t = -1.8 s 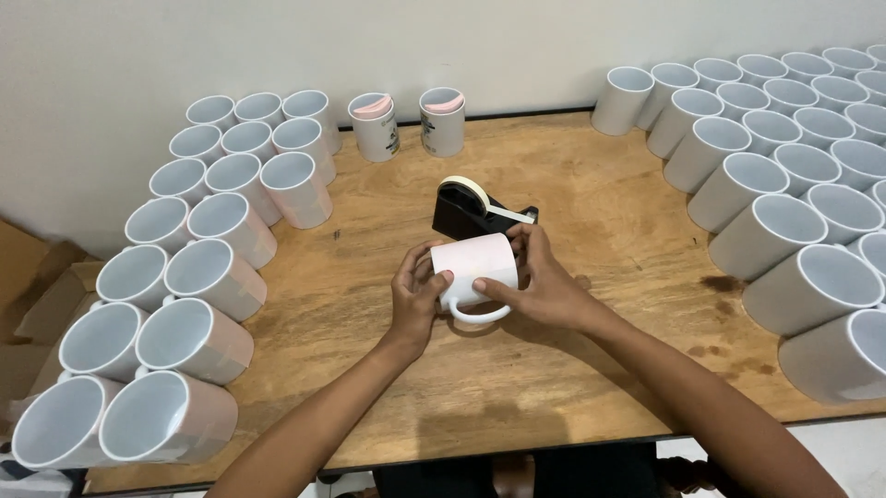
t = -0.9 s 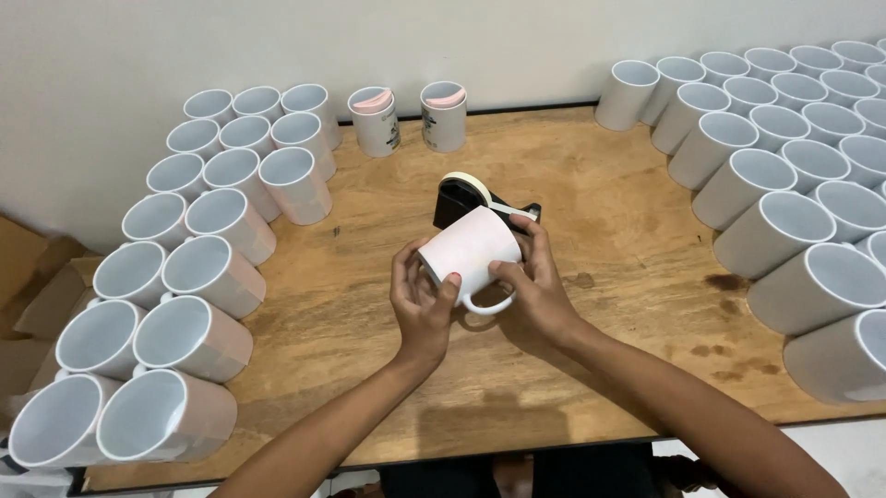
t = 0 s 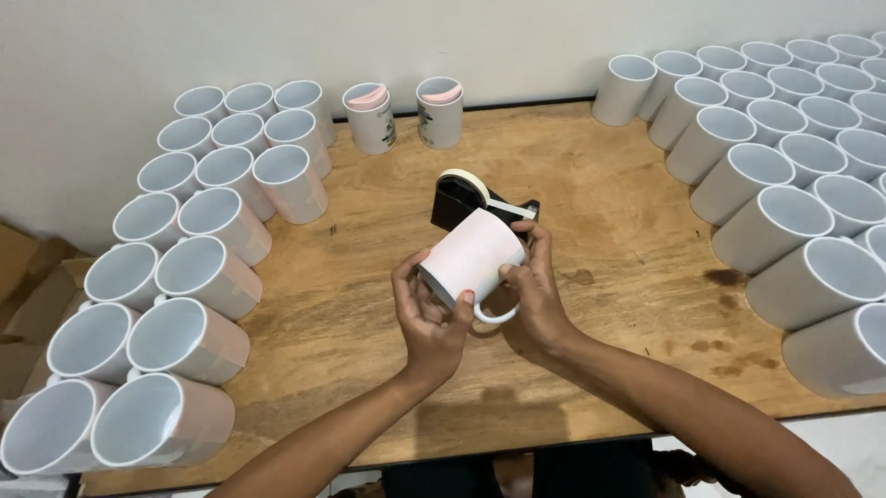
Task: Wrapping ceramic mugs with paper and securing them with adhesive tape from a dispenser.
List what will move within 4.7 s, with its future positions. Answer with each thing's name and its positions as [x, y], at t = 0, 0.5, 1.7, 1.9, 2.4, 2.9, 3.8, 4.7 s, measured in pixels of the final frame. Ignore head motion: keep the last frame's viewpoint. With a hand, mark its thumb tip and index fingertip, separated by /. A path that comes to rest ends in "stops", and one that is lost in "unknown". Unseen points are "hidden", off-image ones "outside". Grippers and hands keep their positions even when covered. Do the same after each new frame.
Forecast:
white mug wrapped in pale pink paper: [472, 257] [471, 256] [458, 279] [460, 278] [467, 293] [471, 299] stops
short strip of adhesive tape: hidden hidden hidden hidden hidden [512, 207] [531, 215] [491, 273]
left hand: [473, 296]/[426, 257] [470, 294]/[424, 255] [439, 243]/[443, 222] [442, 238]/[449, 241] [483, 251]/[486, 253] [495, 262]/[509, 262] [484, 264]/[502, 269] [489, 264]/[504, 270]
right hand: [504, 269]/[517, 229] [490, 278]/[508, 230] [489, 255]/[484, 263] [493, 254]/[487, 263] [530, 210]/[531, 195] [520, 209]/[518, 209] [542, 222]/[548, 200] [487, 282]/[513, 268]

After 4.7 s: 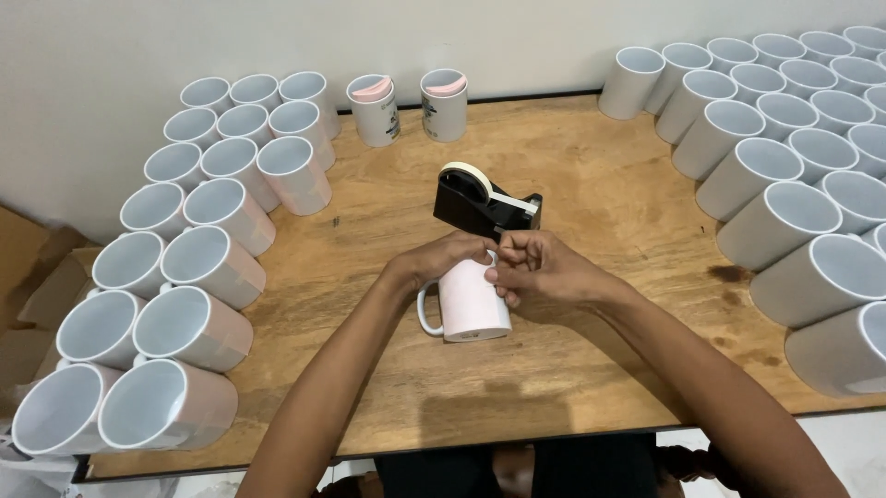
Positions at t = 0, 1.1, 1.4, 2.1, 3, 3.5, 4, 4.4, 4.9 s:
right hand: [489, 278]/[515, 264] [482, 286]/[531, 264] [482, 287]/[529, 267] [483, 290]/[528, 264] [488, 289]/[529, 270] [485, 284]/[521, 273] [483, 266]/[503, 282] stops

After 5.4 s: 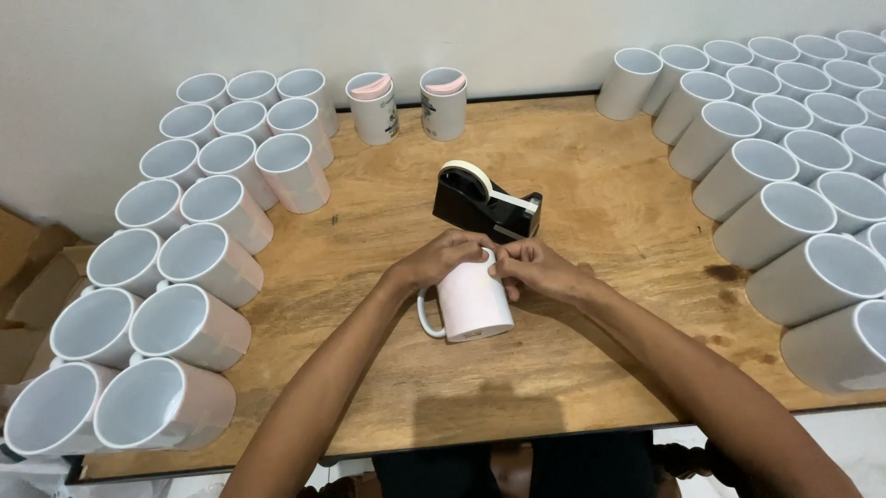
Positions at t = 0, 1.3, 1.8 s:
white mug wrapped in pale pink paper: [473, 296] [280, 235] [272, 220]
left hand: [490, 256]/[502, 260] [330, 257]/[261, 235] [318, 247]/[244, 230]
right hand: [486, 272]/[508, 276] [295, 267]/[313, 216] [260, 258]/[298, 203]

